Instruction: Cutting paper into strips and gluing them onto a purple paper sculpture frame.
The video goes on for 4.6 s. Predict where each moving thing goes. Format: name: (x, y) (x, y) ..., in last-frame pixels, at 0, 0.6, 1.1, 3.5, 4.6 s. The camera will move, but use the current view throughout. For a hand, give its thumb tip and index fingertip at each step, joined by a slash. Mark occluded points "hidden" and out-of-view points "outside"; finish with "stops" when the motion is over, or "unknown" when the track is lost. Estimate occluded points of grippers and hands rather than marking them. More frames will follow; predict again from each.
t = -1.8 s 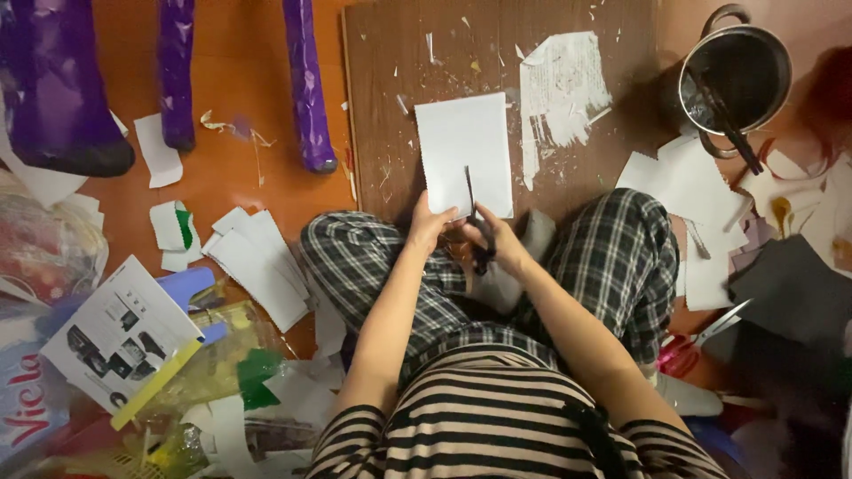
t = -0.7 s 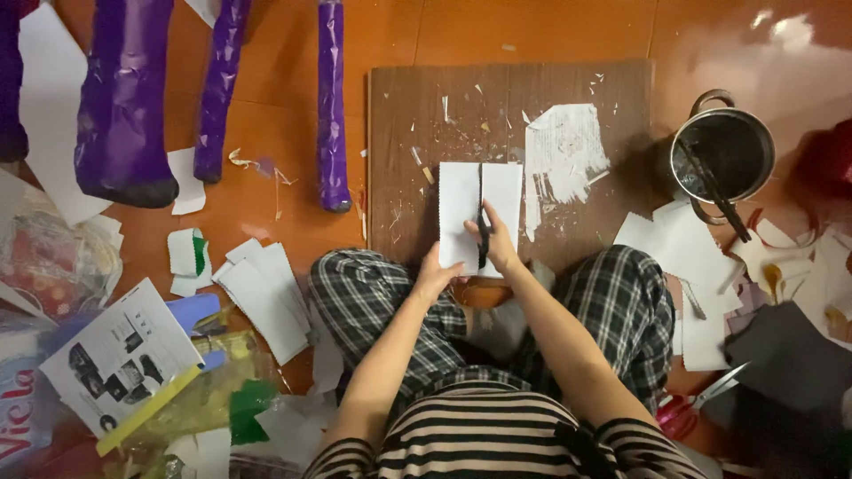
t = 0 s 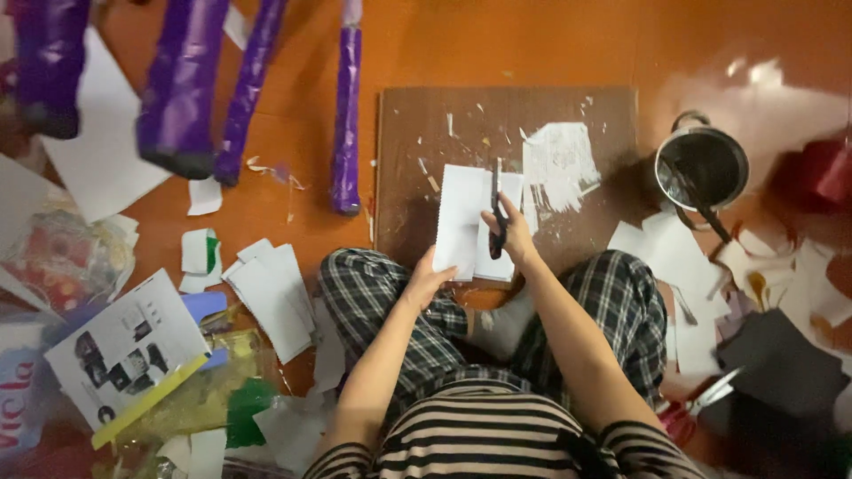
black-handled scissors: (497, 213) (655, 251) (654, 246) (654, 246) (545, 315)
white paper sheets: (459, 222) (259, 303) (281, 299) stops
cut white paper strip: (501, 246) (501, 246) (469, 207) hidden hidden
left hand: (456, 266)/(449, 244) (294, 331)/(281, 318) (364, 267)/(342, 255) unknown
right hand: (482, 214)/(498, 192) (657, 261)/(657, 239) (494, 262)/(491, 252) (566, 190)/(562, 188) (543, 363)/(532, 294)

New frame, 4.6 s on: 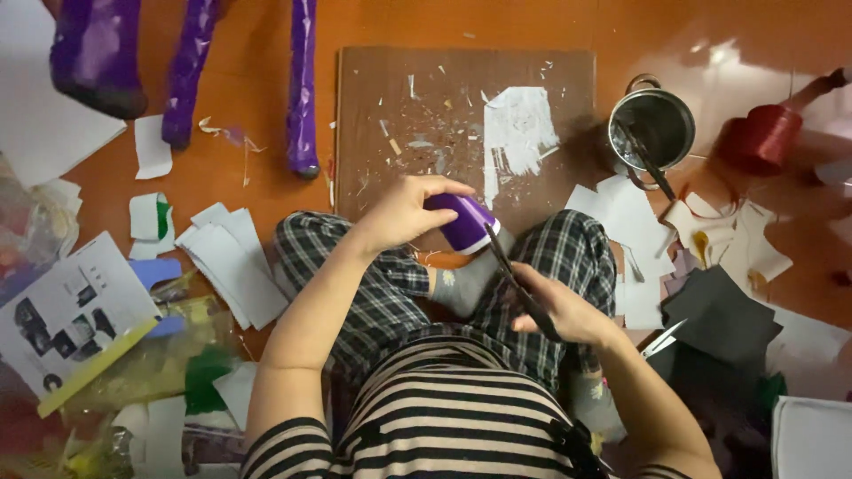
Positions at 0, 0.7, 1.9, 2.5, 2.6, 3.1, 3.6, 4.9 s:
black-handled scissors: (516, 282) (498, 274) (643, 280) stops
stack of purple paper strips with white backs: (463, 222) (461, 239) (468, 212) (468, 220) (466, 240) (416, 205) (469, 218) (490, 202)
pair of dark chopsticks: (648, 164) (648, 164) (648, 164) (648, 164) (648, 164) (648, 164) (648, 164) (616, 192)
left hand: (454, 212)/(471, 187) (449, 240)/(480, 202) (440, 208)/(464, 181) (453, 259)/(459, 253) (435, 267)/(440, 261) (394, 173)/(408, 165) (451, 213)/(467, 204) (446, 227)/(445, 225)
right hand: (515, 331)/(504, 267) (498, 322)/(491, 259) (526, 185)/(519, 177) (491, 196)/(476, 196) (480, 211)/(467, 212) (489, 298)/(482, 287) (509, 166)/(499, 161) (600, 222)/(596, 222)

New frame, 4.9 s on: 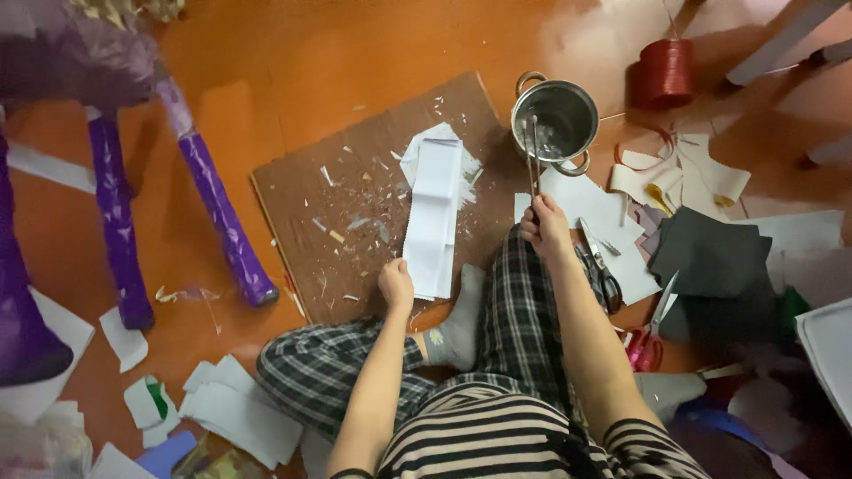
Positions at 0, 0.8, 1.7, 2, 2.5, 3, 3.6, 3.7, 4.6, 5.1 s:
stack of purple paper strips with white backs: (431, 220) (393, 222) (383, 206) (381, 201) (396, 217) (396, 215) (396, 227) stops
pair of dark chopsticks: (532, 162) (403, 218) (433, 279) (447, 275) (382, 174) (382, 184) (366, 197) (363, 192) (479, 150) (551, 123)
left hand: (404, 260)/(403, 257) (401, 270)/(401, 268) (390, 260)/(405, 254) (386, 257)/(401, 250) (413, 275)/(412, 265) (416, 281)/(414, 270) (419, 284)/(417, 275) (420, 285)/(417, 275) (412, 271)/(415, 270) (342, 267)/(345, 258)
right hand: (534, 195)/(530, 197) (442, 244)/(425, 218) (473, 309)/(452, 283) (486, 306)/(473, 280) (413, 205)/(412, 195) (415, 212)/(411, 203) (398, 219)/(398, 211) (393, 212)/(393, 207) (550, 147)/(548, 127) (421, 248)/(416, 237)

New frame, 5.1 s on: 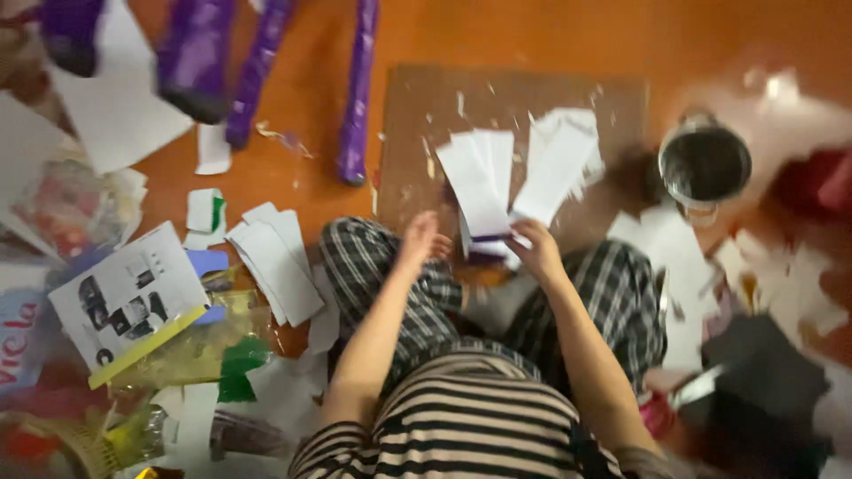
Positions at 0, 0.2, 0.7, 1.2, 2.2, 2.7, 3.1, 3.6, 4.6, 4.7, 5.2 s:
purple paper horse sculpture frame: (200, 40) (200, 40) outside outside (367, 5) (367, 5) (367, 5) (367, 5) outside outside (352, 17)
purple paper strip with white back: (473, 193) (510, 225) (545, 236) (545, 238) (463, 73) outside outside outside outside outside outside
left hand: (430, 219)/(434, 214) (247, 139)/(275, 123) (203, 13)/(266, 4) (342, 168)/(359, 92) (285, 0)/outside outside outside outside outside outside outside/(279, 17)
right hand: (506, 244)/(508, 232) (537, 248)/(540, 234) (566, 258)/(567, 248) (569, 248)/(564, 230) (505, 166)/(500, 142) outside outside outside outside outside (472, 13)/(452, 11)

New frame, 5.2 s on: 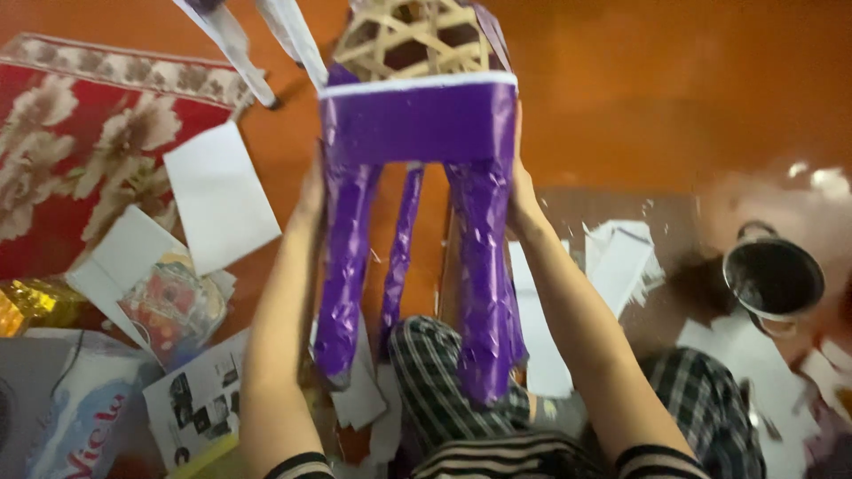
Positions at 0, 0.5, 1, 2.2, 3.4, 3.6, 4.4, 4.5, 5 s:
pair of dark chopsticks: hidden (746, 283) (732, 272) (664, 290) (556, 346) (577, 337) (747, 307) stops
purple paper horse sculpture frame: (419, 146) (365, 172) stops
purple paper strip with white back: hidden (527, 306) (520, 308) (519, 304) (521, 307) (536, 298) (570, 287) (573, 279) (563, 297)
left hand: (312, 139)/(360, 148) (431, 333)/(437, 332) (535, 379)/(514, 353) (526, 362)/(516, 362) (525, 317)/(534, 315) (522, 289)/(539, 286) (541, 277)/(570, 272) (538, 272)/(567, 272) (547, 285)/(559, 279)
right hand: (516, 136)/(497, 133) (663, 295)/(664, 290) (724, 301)/(738, 302) (669, 324)/(660, 307) (596, 402)/(586, 367) (604, 398)/(596, 361) (621, 311)/(626, 276) (599, 311)/(594, 290) (570, 320)/(586, 267)

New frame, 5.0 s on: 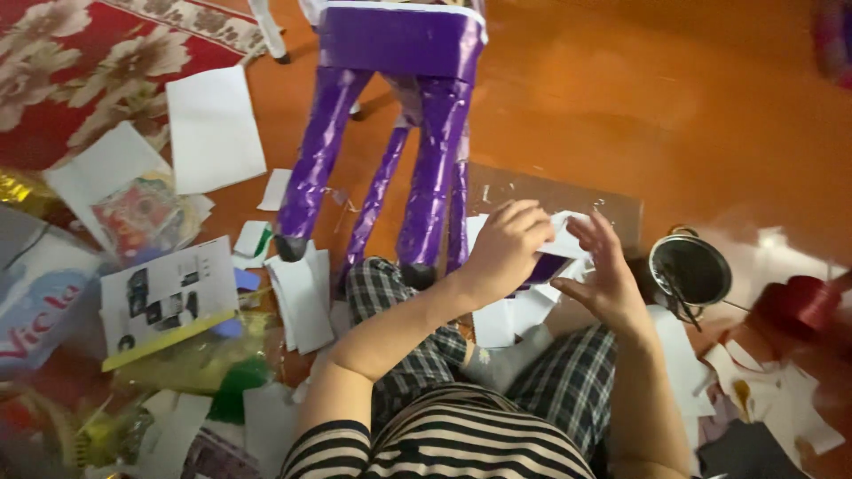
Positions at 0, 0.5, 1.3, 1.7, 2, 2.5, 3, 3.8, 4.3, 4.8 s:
pair of dark chopsticks: (679, 298) (679, 298) (679, 298) (679, 298) (679, 298) (679, 298) (679, 298) (679, 298) (706, 263) (684, 265)
purple paper horse sculpture frame: (397, 73) (397, 73) (397, 73) (397, 73) (458, 63) (451, 75) (437, 96) (429, 106) stops
purple paper strip with white back: (549, 255) (490, 109) (474, 14) (467, 19) (461, 33) (454, 30) (441, 44) hidden hidden hidden
purple paper strip with white back: hidden hidden hidden hidden hidden hidden hidden (499, 286) (499, 305) (545, 233)
left hand: (538, 241)/(550, 235) (367, 50)/(363, 51) outside (355, 10)/outside (366, 38)/(373, 18) (356, 59)/(380, 65) (371, 119)/(392, 129) (496, 337)/(491, 343) (501, 326)/(503, 322) (530, 265)/(527, 240)
right hand: (553, 274)/(576, 228) (591, 186)/(592, 170) (592, 21)/(577, 50) (568, 35)/(557, 56) (550, 54)/(565, 31) (551, 48)/(544, 33) (526, 101)/(530, 82) (504, 332)/(508, 329) (689, 314)/(695, 307) (668, 322)/(659, 314)

